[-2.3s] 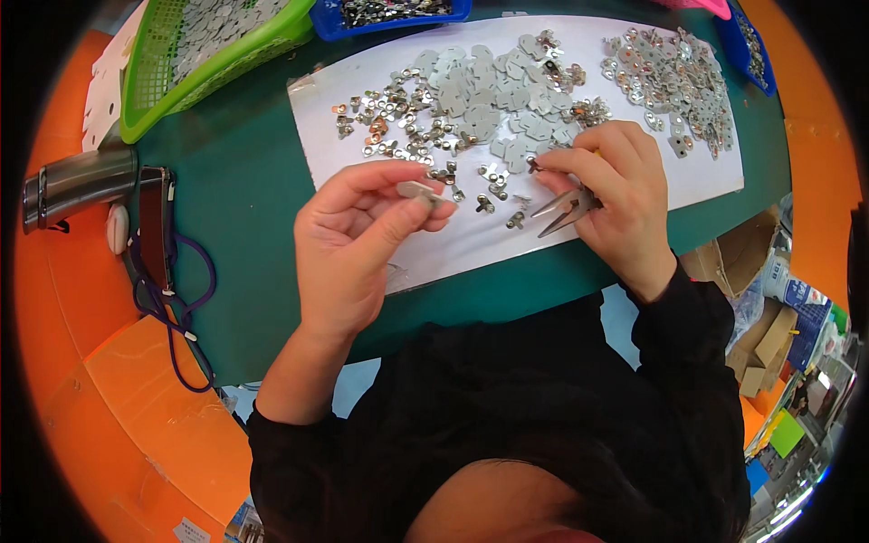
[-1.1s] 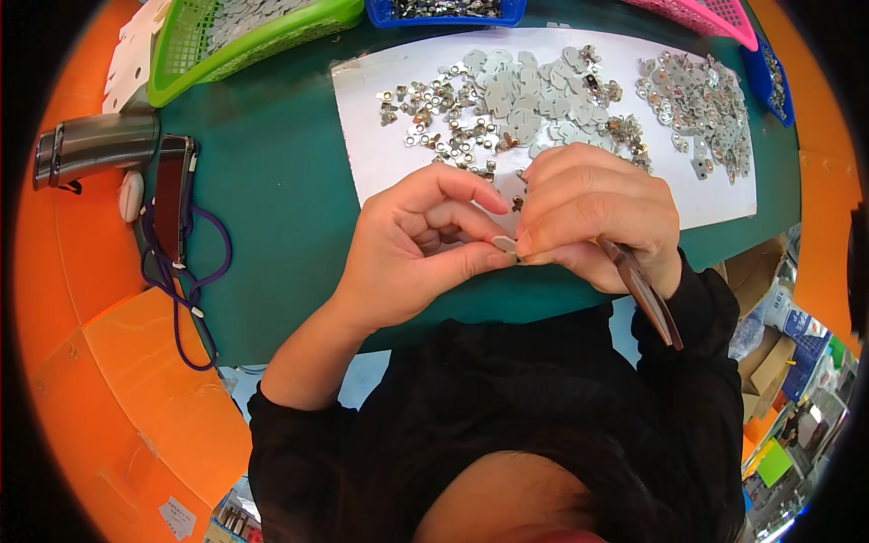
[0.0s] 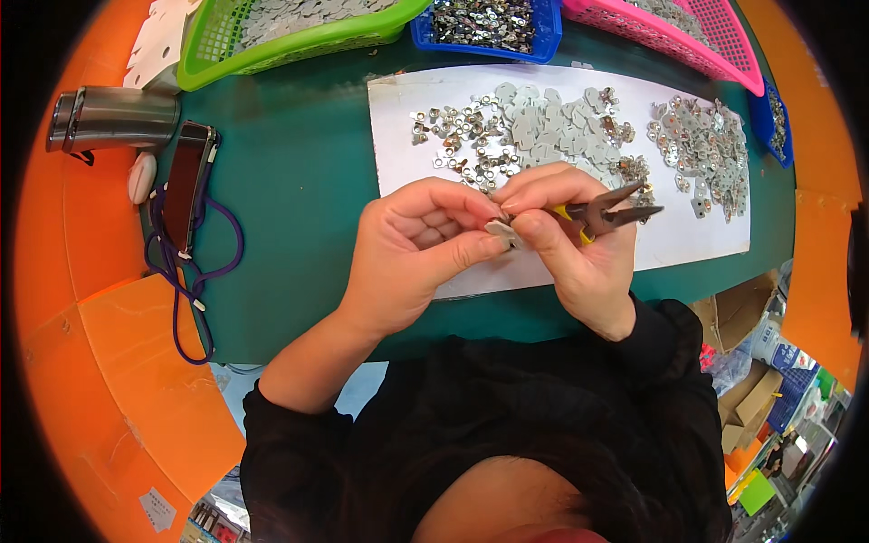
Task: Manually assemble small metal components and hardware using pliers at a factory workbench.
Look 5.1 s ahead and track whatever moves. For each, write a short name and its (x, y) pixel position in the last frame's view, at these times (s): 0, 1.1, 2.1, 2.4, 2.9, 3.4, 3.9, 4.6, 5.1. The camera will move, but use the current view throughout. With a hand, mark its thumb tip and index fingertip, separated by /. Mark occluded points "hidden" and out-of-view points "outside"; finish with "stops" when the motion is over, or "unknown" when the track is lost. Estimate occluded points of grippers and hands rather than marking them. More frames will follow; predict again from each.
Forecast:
yellow-handled needle-nose pliers: (595, 217) (559, 198) (541, 206) (536, 209) (529, 210) (543, 241) (635, 160) (532, 284) (540, 260)
flat grey plate (first): (502, 233) (486, 212) (484, 209) (489, 216) (481, 200) (404, 177) (411, 141) (475, 215) (482, 224)
small shiny metal clip (first): (504, 217) (491, 201) (486, 201) (490, 206) (484, 208) hidden hidden (482, 219) (486, 232)
left hand: (491, 245)/(491, 212) (461, 213)/(466, 189) (462, 212)/(464, 194) (467, 219)/(467, 201) (461, 204)/(466, 189) (376, 164)/(406, 177) (390, 142)/(419, 151) (461, 206)/(460, 206) (472, 222)/(468, 220)
right hand: (518, 220)/(524, 202) (570, 204)/(562, 185) (548, 207)/(538, 185) (547, 210)/(535, 189) (535, 216)/(530, 198) (522, 254)/(526, 241) (619, 180)/(589, 167) (549, 282)/(511, 323) (556, 244)/(534, 303)

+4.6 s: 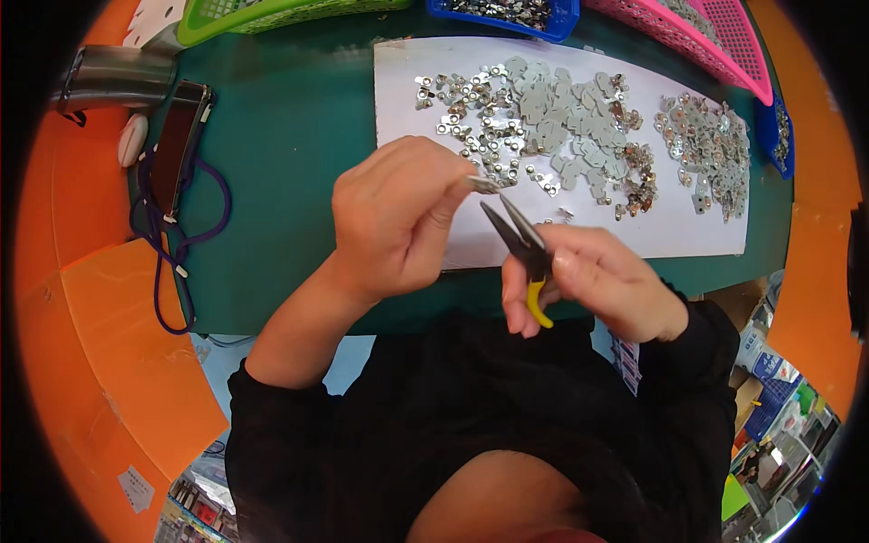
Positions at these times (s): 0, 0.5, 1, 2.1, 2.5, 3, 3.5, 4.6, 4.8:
yellow-handled needle-nose pliers: (535, 259) (544, 236) (545, 247) (566, 226) (563, 227) (558, 229) (555, 209) (574, 216) (620, 212)
flat grey plate (first): (479, 183) (486, 193) (478, 215) (494, 233) (492, 238) (492, 243) (484, 213) (512, 212) (509, 209)
small shiny metal clip (first): (486, 189) (489, 202) (483, 220) (492, 239) (489, 243) hidden hidden hidden (513, 204)
left hand: (465, 174)/(465, 173) (475, 191)/(471, 188) (471, 201)/(460, 211) (489, 222)/(481, 225) (485, 224)/(480, 229) (488, 221)/(480, 234) (480, 193)/(473, 208) (504, 223)/(517, 195) (495, 217)/(502, 200)
right hand: (555, 257)/(508, 300) (564, 219)/(533, 281) (554, 230)/(535, 291) (591, 244)/(596, 221) (585, 238)/(591, 218) (576, 236)/(577, 235) (569, 224)/(573, 206) (579, 233)/(596, 189) (571, 240)/(593, 188)

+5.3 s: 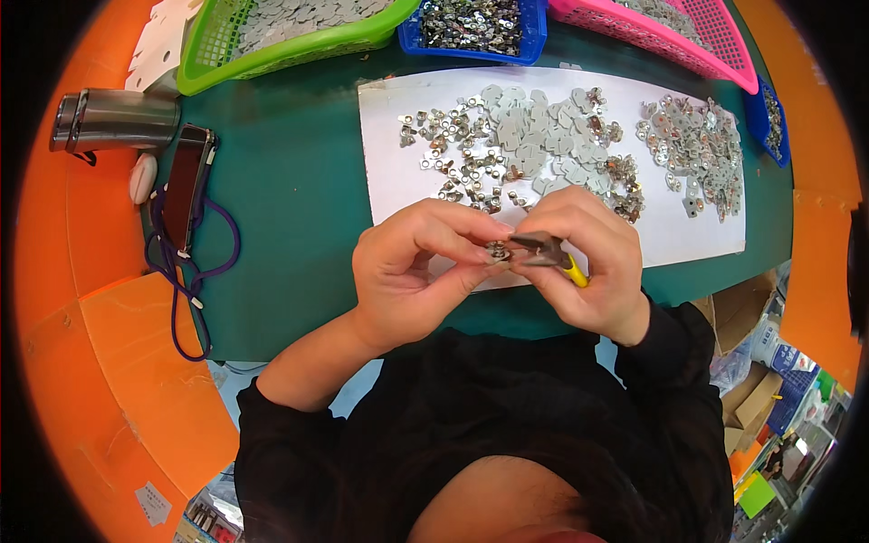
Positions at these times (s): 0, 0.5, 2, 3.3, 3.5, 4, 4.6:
yellow-handled needle-nose pliers: (553, 252) (717, 158) (567, 172) (531, 160) (527, 158) (535, 165) (540, 172)
flat grey plate (second): hidden hidden (493, 188) (502, 178) (481, 178) (486, 202) (502, 203)
small shiny metal clip (second): hidden hidden (524, 192) hidden hidden (511, 196) (516, 218)
left hand: (488, 267)/(477, 262) (488, 154)/(487, 127) (477, 186)/(483, 165) (472, 207)/(484, 196) (472, 194)/(465, 157) (476, 209)/(464, 202) (493, 221)/(486, 202)
right hand: (519, 266)/(522, 236) (701, 151)/(711, 141) (533, 190)/(531, 187) (509, 182)/(488, 177) (503, 178)/(490, 182) (521, 175)/(496, 183) (521, 197)/(506, 197)

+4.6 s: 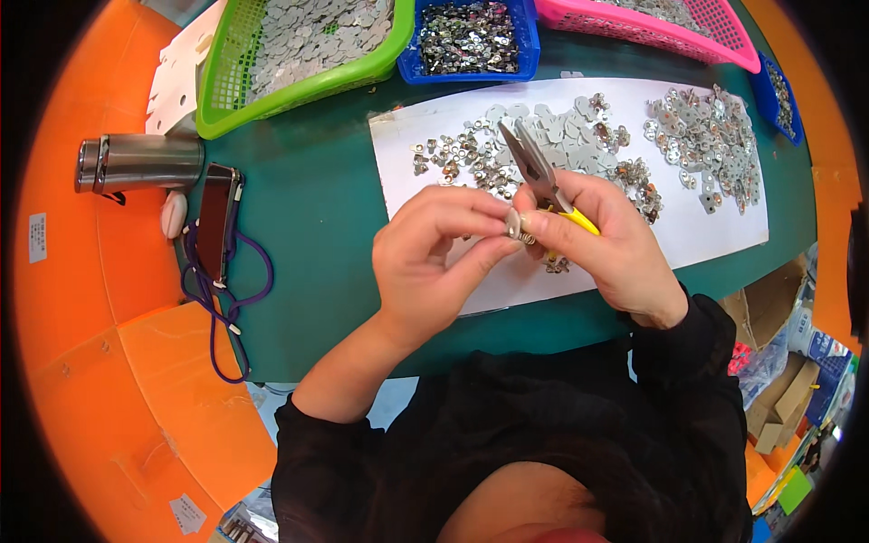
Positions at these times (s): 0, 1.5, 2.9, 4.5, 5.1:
yellow-handled needle-nose pliers: (546, 189) (567, 215) (541, 222) (545, 247) (566, 243)
flat grey plate (second): (513, 223) (494, 221) (473, 201) (483, 230) (501, 257)
small shiny metal clip (second): (527, 236) (491, 211) hidden (487, 235) (503, 259)
left hand: (507, 241)/(496, 223) (478, 226)/(484, 193) (457, 207)/(477, 195) (472, 221)/(467, 227) (487, 244)/(481, 244)
right hand: (529, 216)/(517, 216) (546, 250)/(559, 196) (524, 243)/(536, 210) (559, 260)/(564, 258) (582, 258)/(593, 241)

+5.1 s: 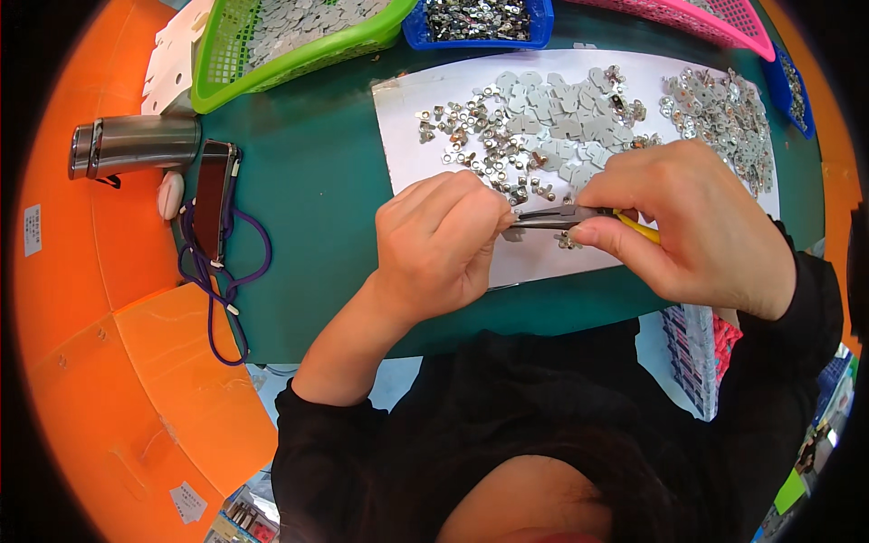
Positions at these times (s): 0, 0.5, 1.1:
flat grey plate (second): (512, 231) (510, 243) (515, 250)
left hand: (497, 217)/(491, 217) (500, 227)/(496, 225) (503, 234)/(500, 233)

